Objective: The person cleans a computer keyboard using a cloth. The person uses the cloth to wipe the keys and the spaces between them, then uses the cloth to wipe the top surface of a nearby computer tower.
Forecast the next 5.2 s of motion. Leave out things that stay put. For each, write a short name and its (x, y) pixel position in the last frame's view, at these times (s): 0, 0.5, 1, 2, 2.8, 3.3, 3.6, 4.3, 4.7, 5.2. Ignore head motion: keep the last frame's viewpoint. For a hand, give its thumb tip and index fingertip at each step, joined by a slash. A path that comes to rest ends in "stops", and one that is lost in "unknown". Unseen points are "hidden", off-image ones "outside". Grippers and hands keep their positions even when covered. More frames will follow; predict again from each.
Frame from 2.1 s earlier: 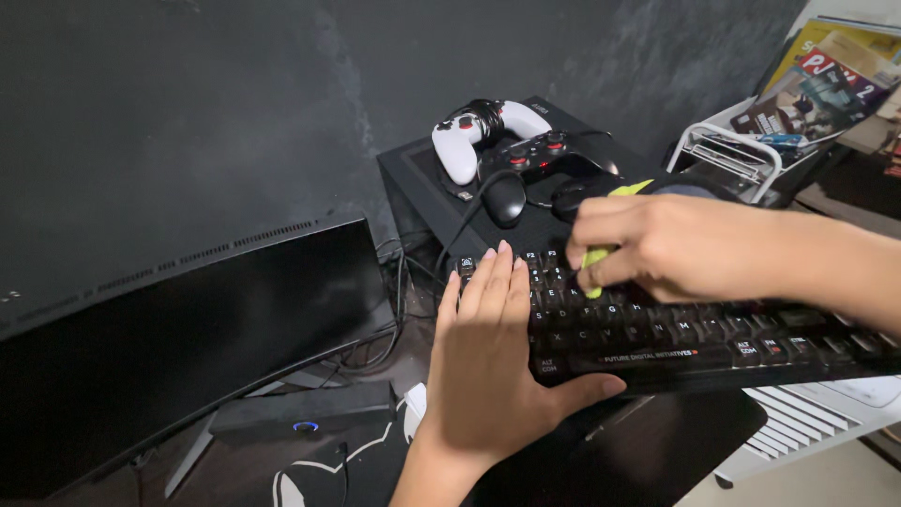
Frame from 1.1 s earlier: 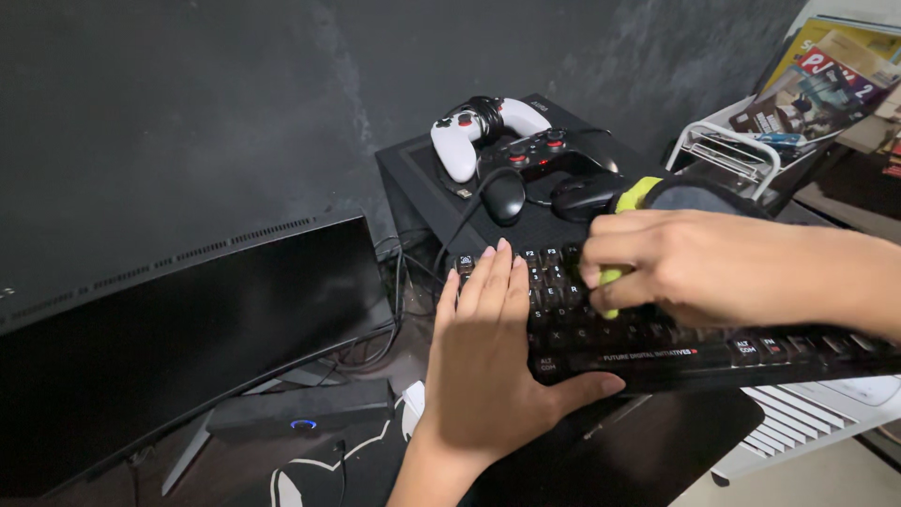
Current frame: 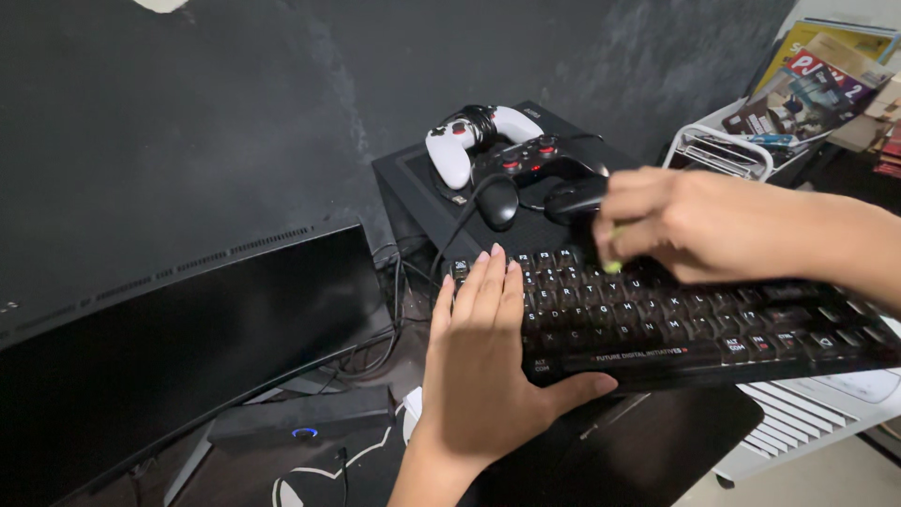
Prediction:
yellow-green and grey cloth: (631, 232) (619, 224) (617, 223) (605, 220) (620, 236) (623, 239) (638, 217) (660, 244) (632, 234) (641, 223)
black computer keyboard: (655, 318) (653, 316) (653, 317) (659, 327) (675, 325) (677, 324) (671, 326) stops
left hand: (610, 386)/(505, 265) (608, 390)/(502, 265) (607, 386)/(506, 269) (610, 416)/(493, 257) (627, 417)/(519, 269) stops
right hand: (668, 274)/(620, 276) (639, 272)/(585, 278) (635, 274)/(581, 273) (629, 277)/(581, 279) (623, 271)/(609, 270) (626, 304)/(608, 314) (648, 297)/(620, 303) (653, 287)/(645, 288) (630, 286)/(623, 285) (638, 306)/(615, 293)

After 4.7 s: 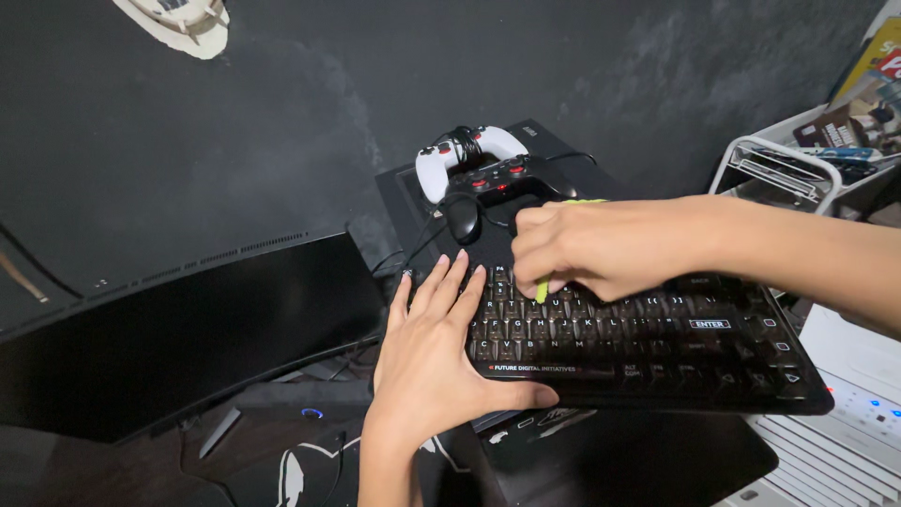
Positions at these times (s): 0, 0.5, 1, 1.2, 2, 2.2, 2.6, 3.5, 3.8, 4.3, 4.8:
yellow-green and grey cloth: (566, 246) (574, 237) (579, 235) (579, 234) (593, 238) (592, 236) (596, 235) (605, 237) stops
right hand: (562, 293)/(553, 291) (567, 312)/(545, 298) (580, 311)/(555, 308) (580, 317)/(561, 315) (597, 317)/(565, 321) (594, 322)/(563, 323) (591, 334)/(564, 337) (599, 321)/(593, 318) (606, 322)/(586, 327) (598, 332)/(594, 334) (601, 341)/(592, 341)

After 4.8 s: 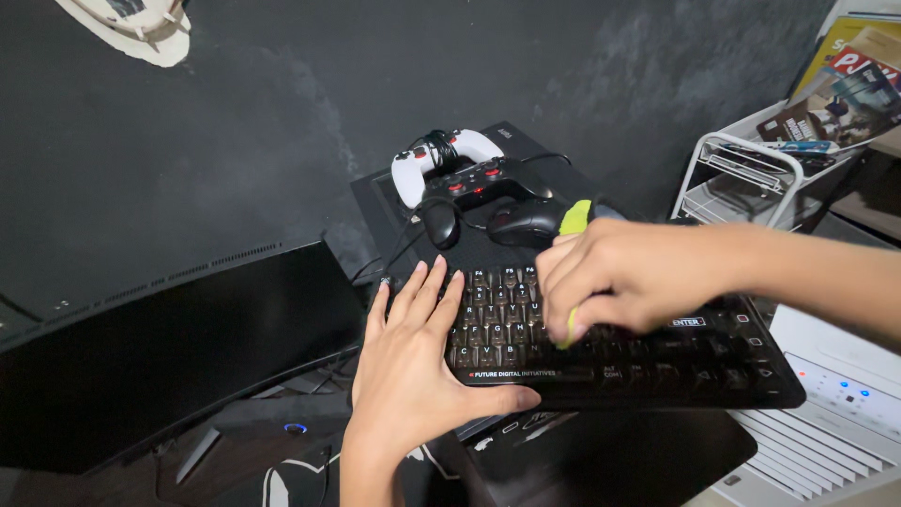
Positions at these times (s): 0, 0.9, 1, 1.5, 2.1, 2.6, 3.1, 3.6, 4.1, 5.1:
yellow-green and grey cloth: (580, 237) (557, 233) (570, 224) (547, 232) (572, 214) (584, 208) (544, 225) (562, 250) (552, 249) (566, 235)
left hand: (527, 405)/(447, 275) (534, 407)/(486, 282) (537, 404)/(491, 279) (567, 434)/(514, 277) (568, 432)/(516, 277) (575, 438)/(519, 280) (578, 435)/(514, 270) (571, 427)/(510, 270) (563, 396)/(512, 278) (565, 396)/(502, 274)
right hand: (581, 342)/(572, 343) (548, 248)/(538, 228) (541, 271)/(534, 253) (539, 257)/(518, 242) (556, 258)/(526, 256) (569, 274)/(529, 270) (565, 227)/(535, 227) (588, 271)/(548, 266) (584, 269)/(547, 267) (586, 282)/(557, 284)

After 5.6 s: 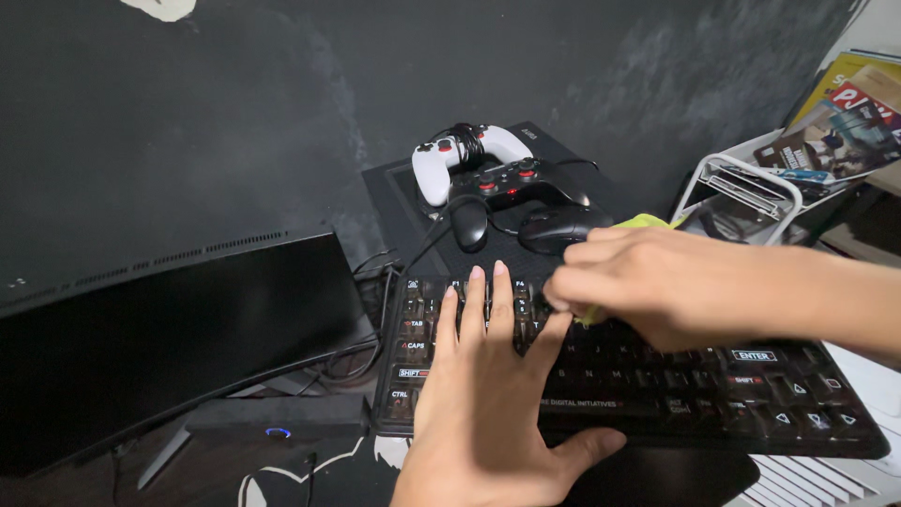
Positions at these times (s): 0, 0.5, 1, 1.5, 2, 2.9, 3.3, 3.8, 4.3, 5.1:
yellow-green and grey cloth: (633, 246) (638, 241) (622, 274) (650, 241) (646, 240) (680, 232) (685, 269) (687, 244) (687, 239) (694, 248)
left hand: (623, 443)/(552, 304) (618, 439)/(557, 302) (615, 443)/(565, 300) (610, 441)/(560, 301) (606, 440)/(560, 302) (441, 315)/(399, 232) (556, 347)/(551, 310) (615, 396)/(590, 342) (608, 399)/(592, 340) (618, 394)/(596, 340)
right hand: (627, 315)/(560, 297) (630, 305)/(577, 291) (638, 293)/(611, 283) (663, 328)/(613, 319) (655, 321)/(615, 319) (673, 224)/(662, 207) (660, 295)/(672, 269) (641, 340)/(634, 313) (662, 349)/(643, 337) (670, 358)/(645, 345)

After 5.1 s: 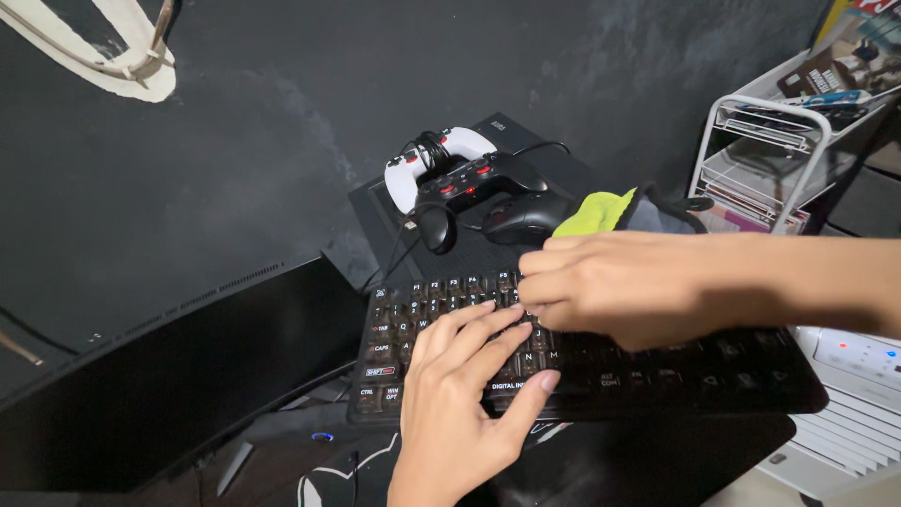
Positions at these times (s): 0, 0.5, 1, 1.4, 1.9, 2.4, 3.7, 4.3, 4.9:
left hand: (546, 377)/(524, 329) (551, 385)/(523, 331) (552, 381)/(522, 327) (552, 385)/(524, 326) (618, 428)/(541, 312) (618, 424)/(542, 312) (606, 412)/(568, 310) (577, 386)/(571, 315) (580, 387)/(571, 313)
right hand: (599, 334)/(576, 325) (567, 326)/(569, 309) (588, 304)/(554, 316) (608, 309)/(575, 304) (608, 336)/(595, 318) (621, 313)/(580, 316) (649, 323)/(624, 321) (637, 318)/(613, 311) (635, 295)/(609, 312)

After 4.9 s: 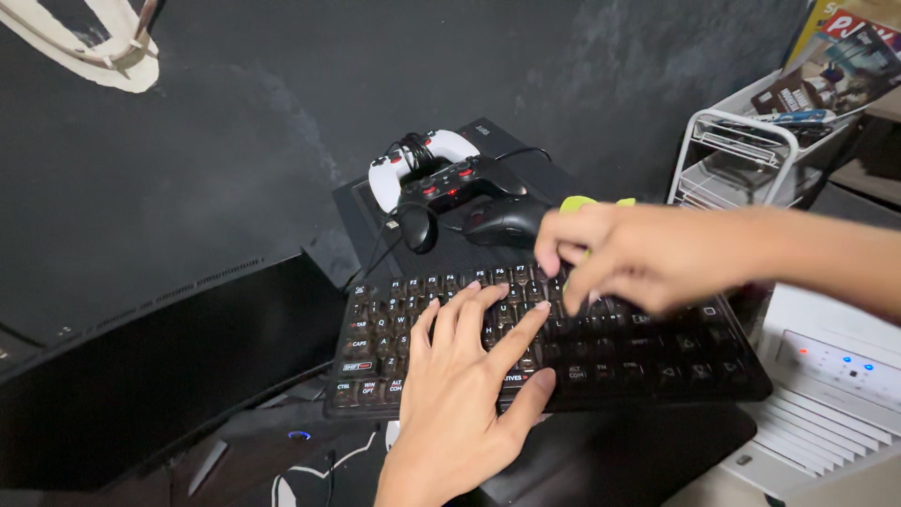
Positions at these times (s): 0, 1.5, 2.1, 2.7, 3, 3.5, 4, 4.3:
yellow-green and grey cloth: (588, 225) (596, 230) (602, 227) (609, 216) (599, 218) (599, 215) stops
black computer keyboard: (538, 337) (530, 337) (523, 331) (520, 326) stops
left hand: (550, 380)/(544, 309) (549, 386)/(537, 313) (548, 379)/(538, 305) (621, 400)/(566, 288) stops
right hand: (607, 294)/(582, 310) (644, 301)/(613, 305) (661, 286)/(626, 290) (666, 306)/(625, 292) (660, 302)/(623, 296) (670, 292)/(625, 302) (630, 264)/(597, 266) (646, 272)/(610, 274)

